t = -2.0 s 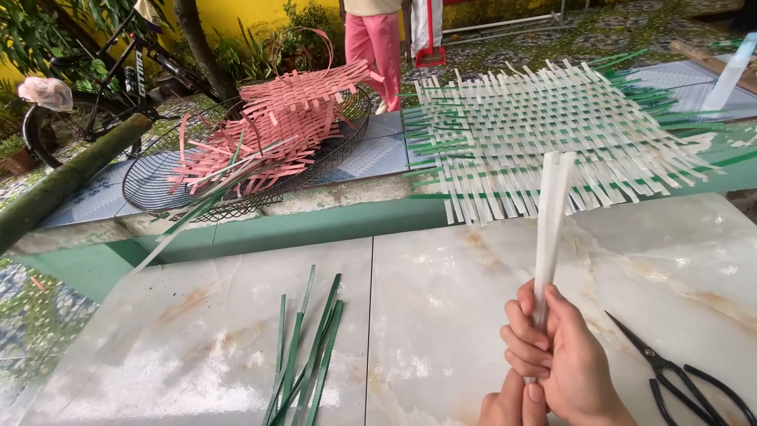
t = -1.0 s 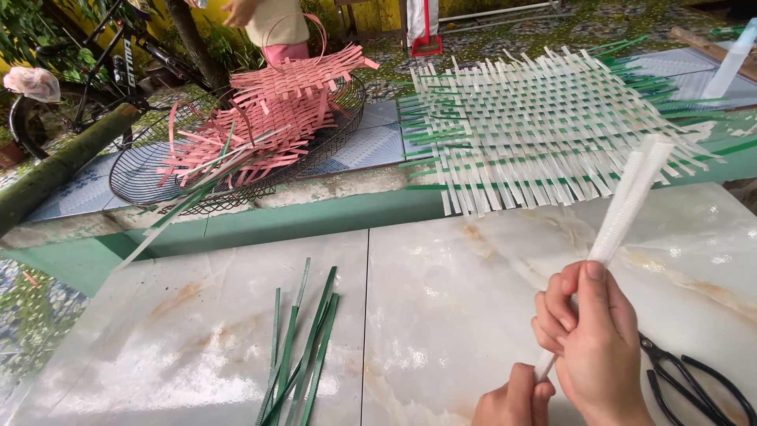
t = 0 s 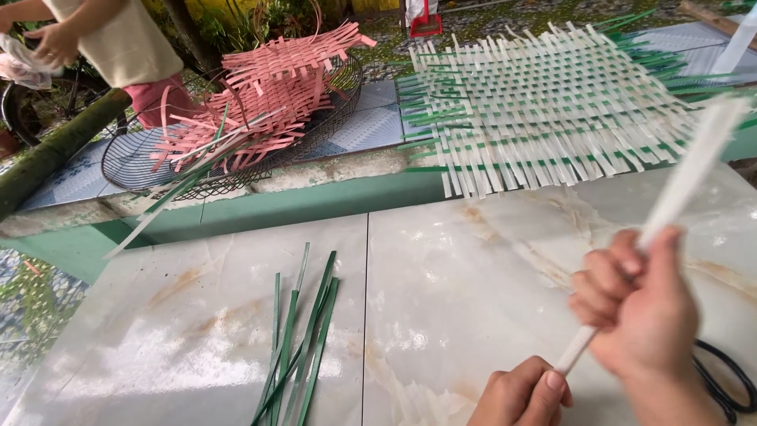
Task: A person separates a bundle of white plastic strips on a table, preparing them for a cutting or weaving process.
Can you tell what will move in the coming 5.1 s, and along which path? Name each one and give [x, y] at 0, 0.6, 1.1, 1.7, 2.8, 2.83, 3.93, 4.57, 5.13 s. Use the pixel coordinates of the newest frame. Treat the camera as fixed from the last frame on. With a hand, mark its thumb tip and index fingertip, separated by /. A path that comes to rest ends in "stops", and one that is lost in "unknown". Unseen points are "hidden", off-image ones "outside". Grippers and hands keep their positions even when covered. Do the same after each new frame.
bundle of white plastic strips: [648, 237] [646, 240] [647, 242] [620, 241] [580, 277] [582, 277] [413, 290] [340, 344] [362, 341]
left hand: [561, 371]/[562, 406] [551, 382]/[562, 344] [558, 396]/[569, 355] [555, 412]/[548, 346] [502, 358]/[521, 356] [504, 359]/[521, 355] [383, 301]/[403, 277] [282, 318]/[327, 351] [320, 302]/[348, 345]
right hand: [677, 226]/[633, 274] [628, 229]/[619, 264] [632, 226]/[624, 260] [601, 237]/[596, 270] [516, 297]/[537, 340] [514, 298]/[536, 339] [434, 332]/[431, 357] outside/[397, 411] [422, 386]/[386, 396]

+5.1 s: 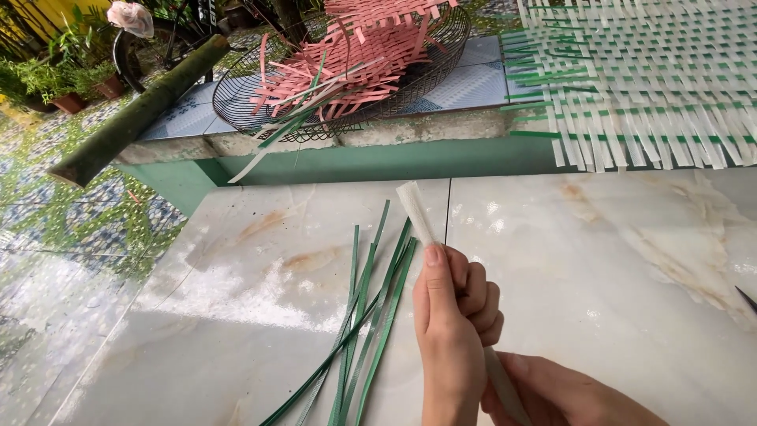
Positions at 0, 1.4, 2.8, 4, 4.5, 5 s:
bundle of white plastic strips: [459, 296] [516, 280] [534, 329] [548, 331] [548, 333] [536, 336]
left hand: [431, 248]/[455, 295] [528, 273]/[531, 294] [532, 317]/[518, 331] [524, 322]/[493, 293] [531, 327]/[492, 291] [534, 328]/[493, 292]
right hand: [510, 353]/[469, 354] [528, 307]/[519, 335] [530, 332]/[526, 354] [550, 335]/[560, 352] [564, 332]/[573, 329] [582, 321]/[592, 353]

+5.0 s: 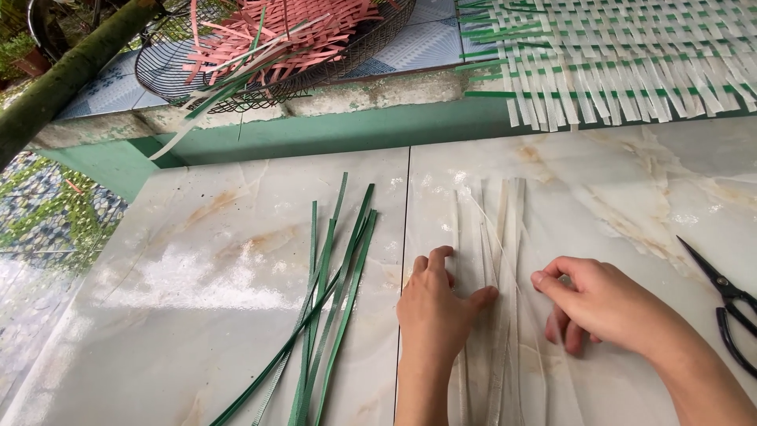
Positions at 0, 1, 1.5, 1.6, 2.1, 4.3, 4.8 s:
black scissors: [729, 293] [729, 293] [729, 293] [729, 293] outside [265, 42] [281, 57]
left hand: [493, 291]/[454, 258] [491, 289]/[481, 294] [483, 267]/[480, 284] [482, 254]/[481, 270] [543, 274]/[531, 276] [244, 33]/[237, 26] [219, 80]/[248, 46]
right hand: [538, 281]/[548, 310] [526, 290]/[533, 280] [533, 274]/[547, 279] [557, 267]/[564, 276] outside unknown

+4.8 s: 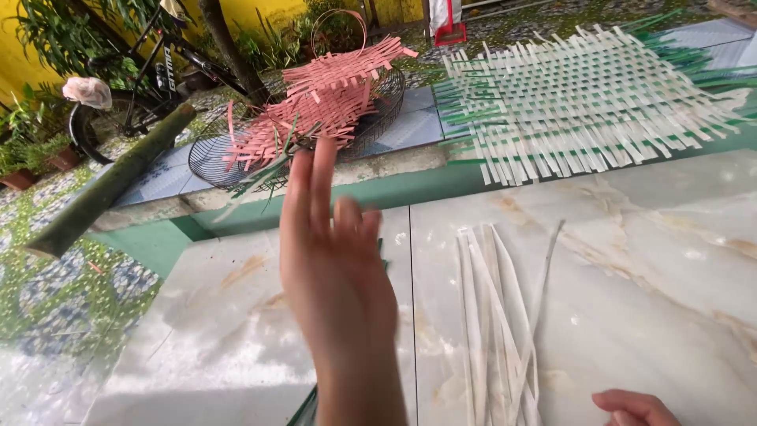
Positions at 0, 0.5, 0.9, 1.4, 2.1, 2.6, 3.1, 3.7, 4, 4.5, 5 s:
bundle of white plastic strips: [497, 322] [497, 322] [497, 322] [497, 322] [518, 335] [524, 341] [512, 323] [514, 311] [514, 303] [515, 300] [513, 307]
left hand: [297, 185]/[304, 162] outside [410, 420]/[391, 387] [486, 396]/[472, 367] [507, 416]/[504, 401] [496, 334]/[484, 351] [483, 304]/[479, 318] [494, 287]/[483, 279] [499, 289]/[491, 286] [497, 287]/[488, 283] [465, 278]/[468, 261]

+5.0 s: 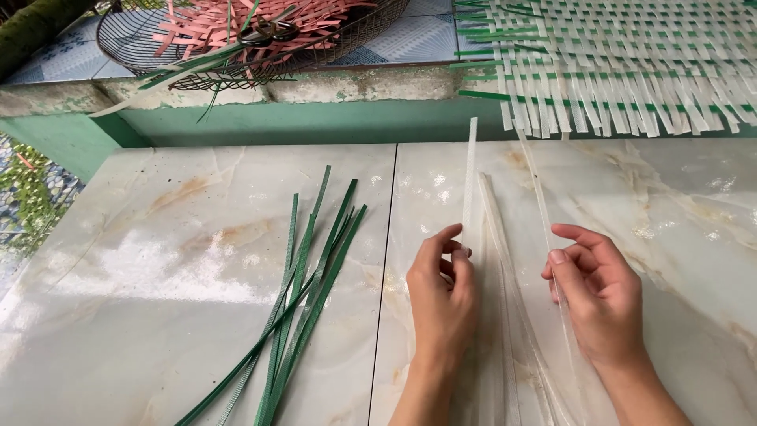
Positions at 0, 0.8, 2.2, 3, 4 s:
single white plastic strip: [466, 237] [524, 250] [513, 255] [508, 250] [499, 245]
single white plastic strip: [554, 254] [526, 263] [549, 266] [554, 264] [518, 240]
left hand: [458, 253]/[464, 231] [526, 262]/[527, 250] [513, 253]/[518, 266] [516, 254]/[523, 269] [499, 246]/[503, 257]
right hand: [554, 257]/[552, 235] [539, 273]/[520, 255] [541, 269]/[517, 275] [539, 263]/[518, 280] [502, 289]/[499, 289]

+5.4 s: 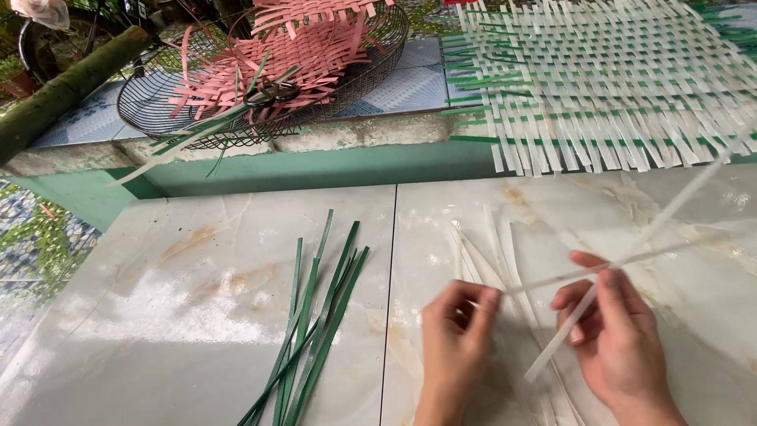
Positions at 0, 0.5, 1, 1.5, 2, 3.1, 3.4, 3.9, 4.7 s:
single white plastic strip: [627, 260] [536, 288] [528, 283] [531, 295] [517, 283] [555, 294] [557, 270] [573, 270] [573, 294]
single white plastic strip: [609, 265] [599, 254] [605, 248] [607, 245] [604, 244] [605, 262] stops
left hand: [495, 294]/[496, 306] [506, 303]/[521, 303] [490, 301]/[501, 310] [489, 299]/[510, 305] [504, 296]/[518, 299] [507, 298]/[522, 302] stops
right hand: [603, 273]/[570, 263] [547, 294]/[533, 317] [542, 296]/[528, 313] [546, 295]/[527, 305] [538, 302]/[520, 310] [549, 298]/[548, 313] [554, 295]/[545, 309] [567, 287]/[549, 308] [572, 286]/[554, 305]

